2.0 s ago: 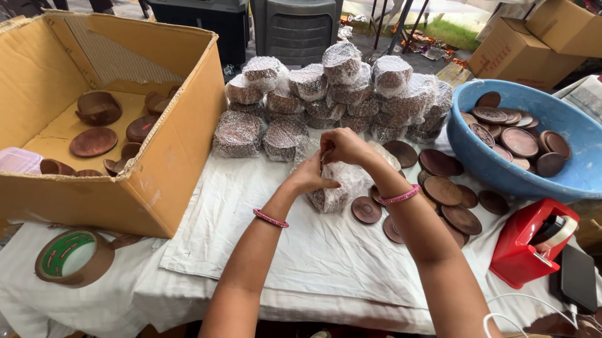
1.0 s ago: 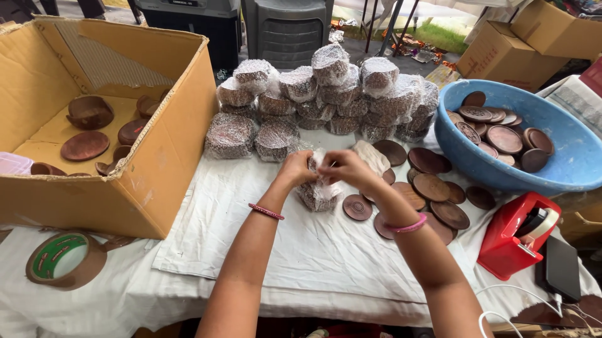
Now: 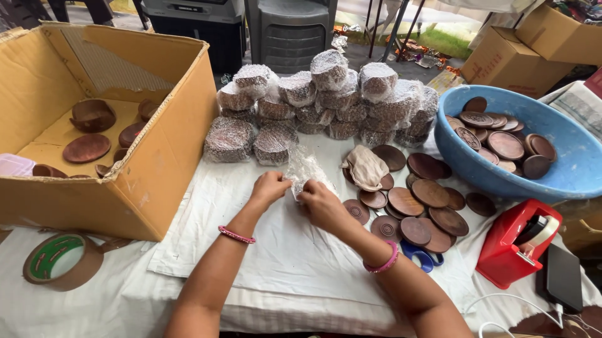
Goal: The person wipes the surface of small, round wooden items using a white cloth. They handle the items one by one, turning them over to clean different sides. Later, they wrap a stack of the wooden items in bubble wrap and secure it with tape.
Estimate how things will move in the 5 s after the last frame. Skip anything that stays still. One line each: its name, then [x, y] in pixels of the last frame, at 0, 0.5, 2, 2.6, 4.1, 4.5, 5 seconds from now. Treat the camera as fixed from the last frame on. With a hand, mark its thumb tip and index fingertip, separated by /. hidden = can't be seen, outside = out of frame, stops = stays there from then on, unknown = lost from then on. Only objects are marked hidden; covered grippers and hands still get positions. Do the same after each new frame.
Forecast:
bubble-wrapped stack of wooden coasters: [309, 191] [314, 187] [320, 201] [322, 201] [322, 199] [325, 191] [324, 197]
left hand: [293, 180]/[284, 189] [307, 184]/[295, 175] [311, 190]/[309, 186] [327, 206]/[319, 190] [319, 182]/[320, 191] [342, 212]/[324, 193] [328, 199]/[324, 191]
right hand: [302, 210]/[298, 200] [302, 210]/[304, 204] [321, 189]/[334, 162] [323, 189]/[324, 160] [334, 191]/[338, 187] [345, 181]/[345, 182] [334, 202]/[327, 177]

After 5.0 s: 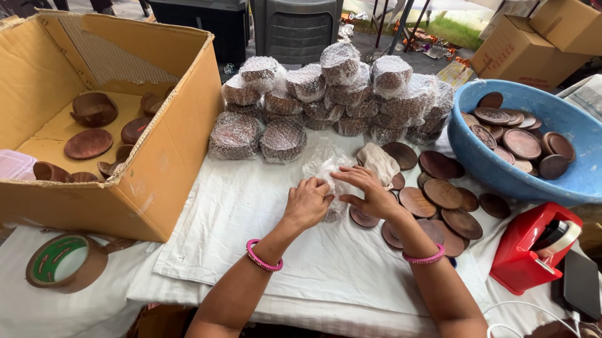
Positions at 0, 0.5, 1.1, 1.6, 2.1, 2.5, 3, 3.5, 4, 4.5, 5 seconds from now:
left hand: [332, 197]/[329, 188] [328, 191]/[319, 177] [324, 192]/[298, 173] [325, 192]/[321, 180] [323, 191]/[322, 184] [324, 188]/[310, 180] [321, 188]/[310, 171] [327, 205]/[324, 182] [328, 205]/[338, 189] [333, 220]/[340, 192] [333, 210]/[337, 186]
right hand: [339, 200]/[332, 174] [330, 192]/[330, 175] [331, 183]/[349, 159] [331, 186]/[330, 169] [326, 185]/[324, 179] [325, 183]/[328, 177] [332, 199]/[325, 187] [332, 202]/[328, 193] [339, 212]/[333, 200] [355, 191]/[354, 180] [342, 189]/[344, 176]

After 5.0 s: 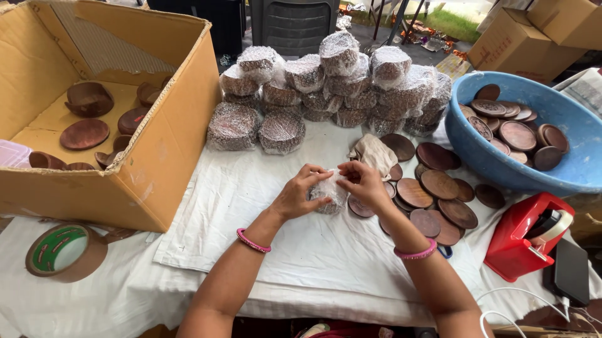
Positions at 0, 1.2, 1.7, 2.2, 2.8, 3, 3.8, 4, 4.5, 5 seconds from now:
left hand: [330, 202]/[333, 178] [321, 174]/[320, 173] [322, 172]/[322, 175] [327, 191]/[326, 187] [328, 201]/[329, 174] [327, 201]/[332, 165] [325, 206]/[332, 187] stops
right hand: [339, 181]/[341, 168] [335, 184]/[338, 179] [340, 194]/[327, 185] [332, 194]/[332, 185] [332, 201]/[332, 196] [330, 199]/[329, 188] [333, 207]/[327, 196] [343, 213]/[340, 209] [556, 232]/[557, 237] [543, 231]/[536, 234]

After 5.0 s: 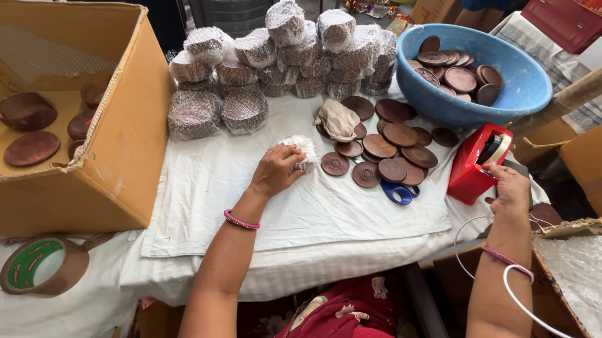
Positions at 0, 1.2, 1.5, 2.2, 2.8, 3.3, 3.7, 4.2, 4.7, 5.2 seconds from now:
strip of clear tape: [485, 169] [479, 185] [450, 189] [304, 156] [302, 162] [303, 161] [303, 162] [300, 165] [303, 168] hidden
right hand: [493, 162]/[488, 166] [472, 186]/[467, 189] [453, 182]/[450, 185] [301, 144]/[304, 155] [305, 153]/[308, 164] [307, 157]/[305, 166] [308, 156]/[306, 164] [305, 164]/[302, 172] [300, 175]/[311, 182] [301, 151]/[313, 151]

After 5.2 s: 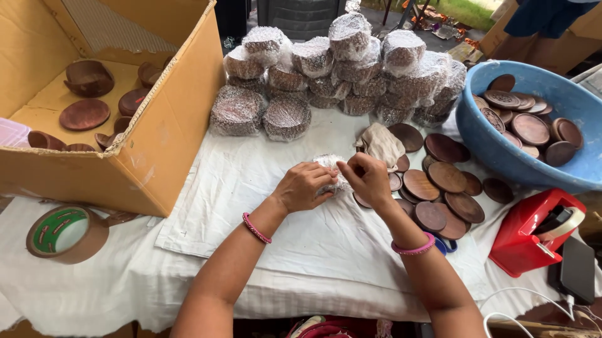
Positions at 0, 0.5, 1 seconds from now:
right hand: [337, 170]/[349, 173] [329, 192]/[342, 158] [328, 200]/[337, 160]

